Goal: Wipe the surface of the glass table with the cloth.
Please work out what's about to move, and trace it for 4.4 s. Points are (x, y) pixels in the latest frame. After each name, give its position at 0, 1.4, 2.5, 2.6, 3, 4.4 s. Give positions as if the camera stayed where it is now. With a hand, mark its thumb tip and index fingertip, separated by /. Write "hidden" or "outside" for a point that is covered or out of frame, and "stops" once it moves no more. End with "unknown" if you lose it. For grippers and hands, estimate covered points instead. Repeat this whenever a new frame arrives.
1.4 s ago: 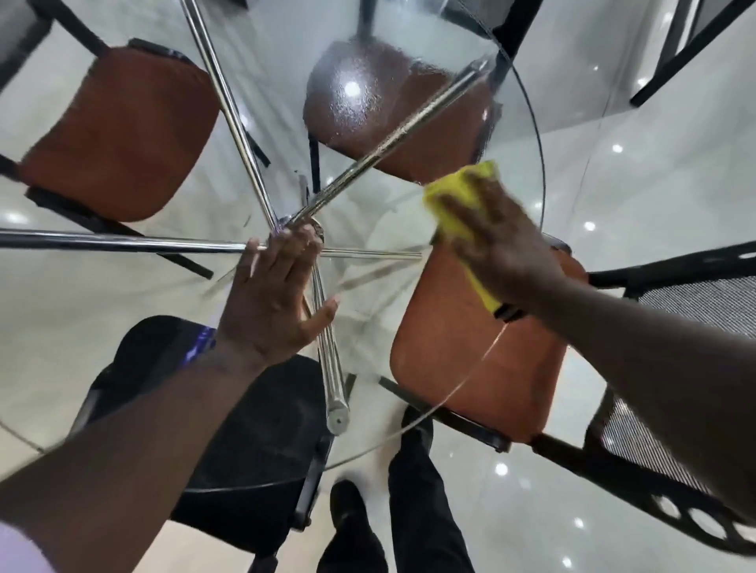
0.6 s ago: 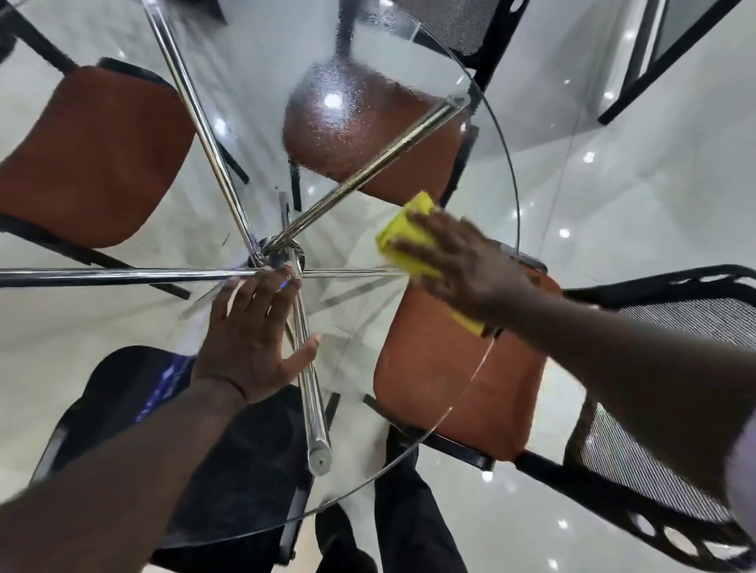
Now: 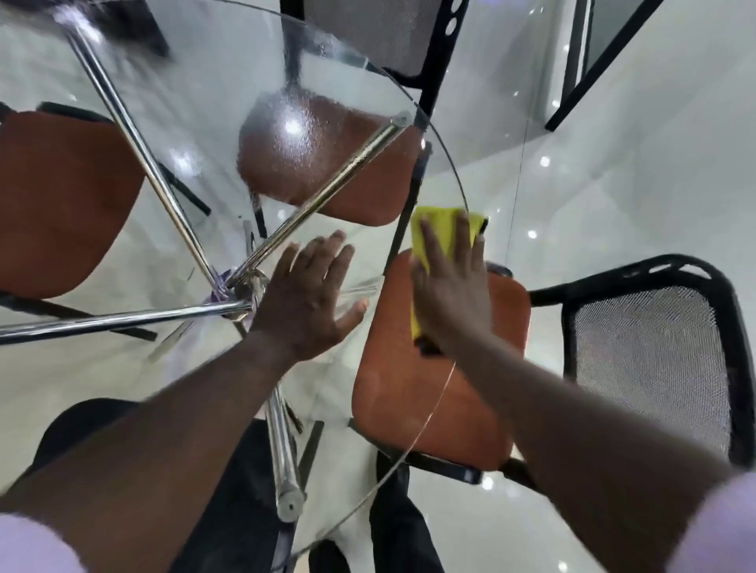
yellow cloth with black trim: (444, 262) (459, 273) (162, 520) (130, 507) (178, 409) (203, 159)
left hand: (358, 303)/(339, 256) (359, 303)/(343, 252) outside outside (90, 482)/(45, 428) (121, 266)/(80, 217)
right hand: (414, 256)/(423, 214) (440, 242)/(472, 211) (137, 563)/(115, 512) (131, 540)/(94, 513) (188, 431)/(150, 403) (202, 184)/(181, 153)

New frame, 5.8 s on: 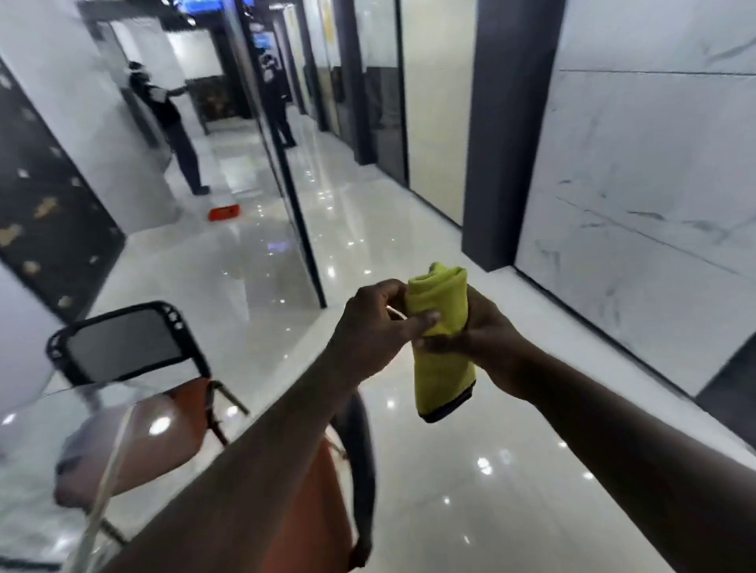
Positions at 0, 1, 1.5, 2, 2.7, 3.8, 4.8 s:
yellow cloth with black trim: (441, 343) (449, 208) (379, 203) (269, 234) (166, 279) (97, 431) (87, 417)
left hand: (441, 315)/(425, 307) (446, 180)/(427, 187) (358, 191)/(358, 201) (252, 236)/(244, 235) (154, 274)/(143, 288) (127, 446)/(106, 471) (114, 449)/(95, 476)
right hand: (420, 353)/(423, 295) (452, 196)/(454, 188) (371, 194)/(363, 190) (269, 231)/(251, 229) (157, 283)/(154, 282) (112, 422)/(92, 443) (105, 412)/(83, 432)

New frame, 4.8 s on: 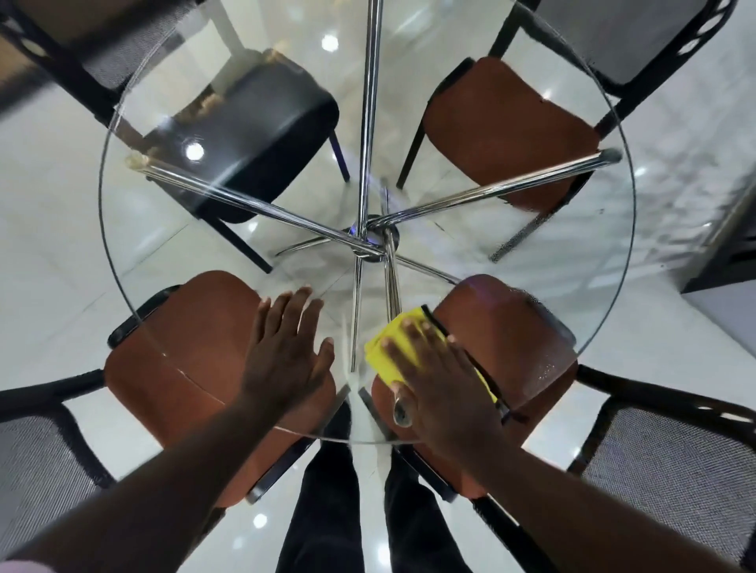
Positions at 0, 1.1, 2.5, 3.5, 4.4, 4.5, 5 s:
yellow cloth with black trim: (416, 354) (504, 259) (444, 386) (526, 261) (612, 199) (619, 193) (609, 120)
left hand: (324, 337)/(314, 298) (343, 283)/(331, 242) (315, 361)/(313, 329) (425, 255)/(425, 213) (507, 224)/(500, 190) (518, 226)/(521, 182) (515, 234)/(521, 188)
right hand: (397, 376)/(387, 332) (501, 259)/(508, 229) (423, 406)/(423, 364) (495, 274)/(504, 239) (594, 201)/(619, 174) (599, 201)/(625, 175) (602, 118)/(625, 94)

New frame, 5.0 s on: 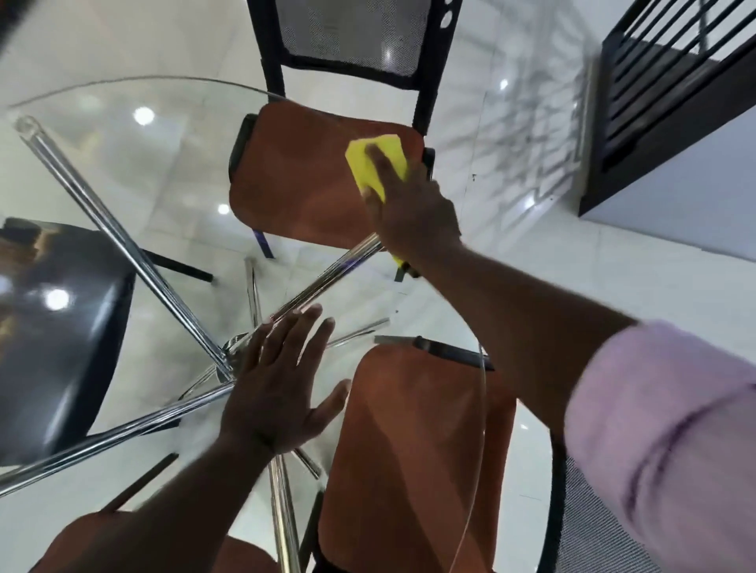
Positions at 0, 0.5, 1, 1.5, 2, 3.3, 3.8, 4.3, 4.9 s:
yellow cloth with black trim: (382, 183) (438, 246) (458, 468) (389, 462) (250, 361) outside outside (356, 505) (235, 290)
left hand: (341, 377)/(321, 318) (340, 376)/(321, 318) (329, 443)/(313, 398) (228, 529)/(196, 469) (217, 518)/(182, 460) outside outside outside (115, 458)/(61, 393)
right hand: (371, 188)/(382, 146) (430, 228)/(454, 200) (470, 438)/(499, 414) (400, 462)/(387, 424) (215, 401)/(225, 380) outside outside (360, 528)/(319, 503) (198, 298)/(164, 263)

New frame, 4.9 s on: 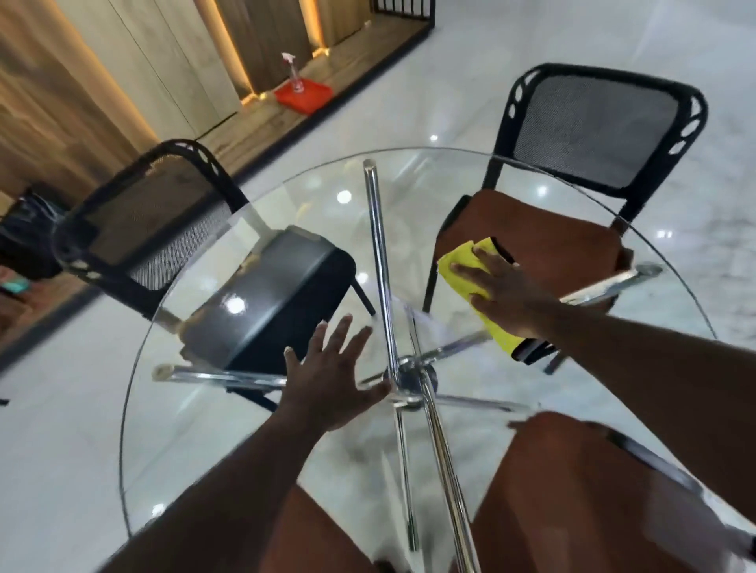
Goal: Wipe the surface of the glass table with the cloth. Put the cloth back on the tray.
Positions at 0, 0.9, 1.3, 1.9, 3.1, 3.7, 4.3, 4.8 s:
yellow cloth with black trim: (490, 289) (469, 189) (629, 273) outside hidden outside outside outside
left hand: (388, 374)/(363, 316) (387, 308)/(369, 263) (434, 375)/(408, 321) outside unknown
right hand: (460, 287)/(445, 256) (456, 191)/(453, 167) (603, 283)/(614, 253) outside unknown

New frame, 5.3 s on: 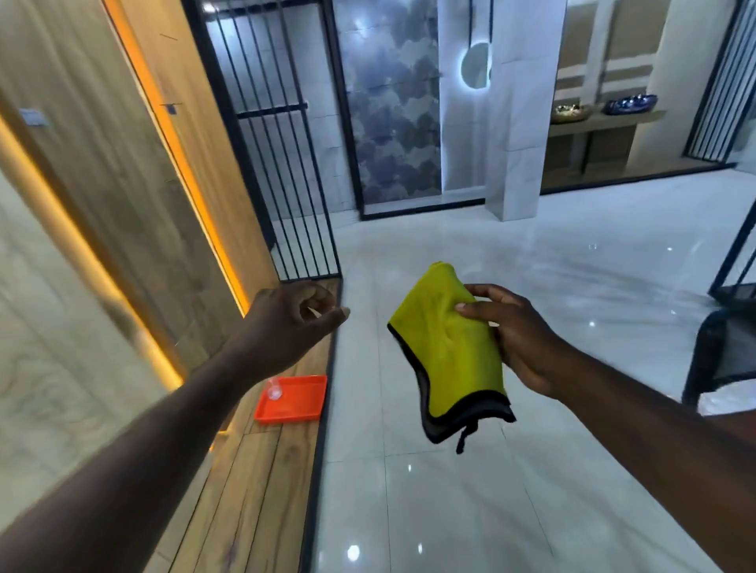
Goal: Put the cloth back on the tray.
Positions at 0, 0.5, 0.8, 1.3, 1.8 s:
yellow cloth with black trim: (452, 352) (389, 253) (330, 244) (293, 288) (268, 313)
left hand: (345, 311)/(335, 311) (321, 243)/(317, 249) (283, 242)/(280, 249) (260, 282)/(258, 286) (255, 304)/(253, 311)
right hand: (458, 308)/(457, 292) (376, 231)/(372, 244) (323, 238)/(326, 238) (287, 285)/(286, 284) (266, 308)/(263, 309)

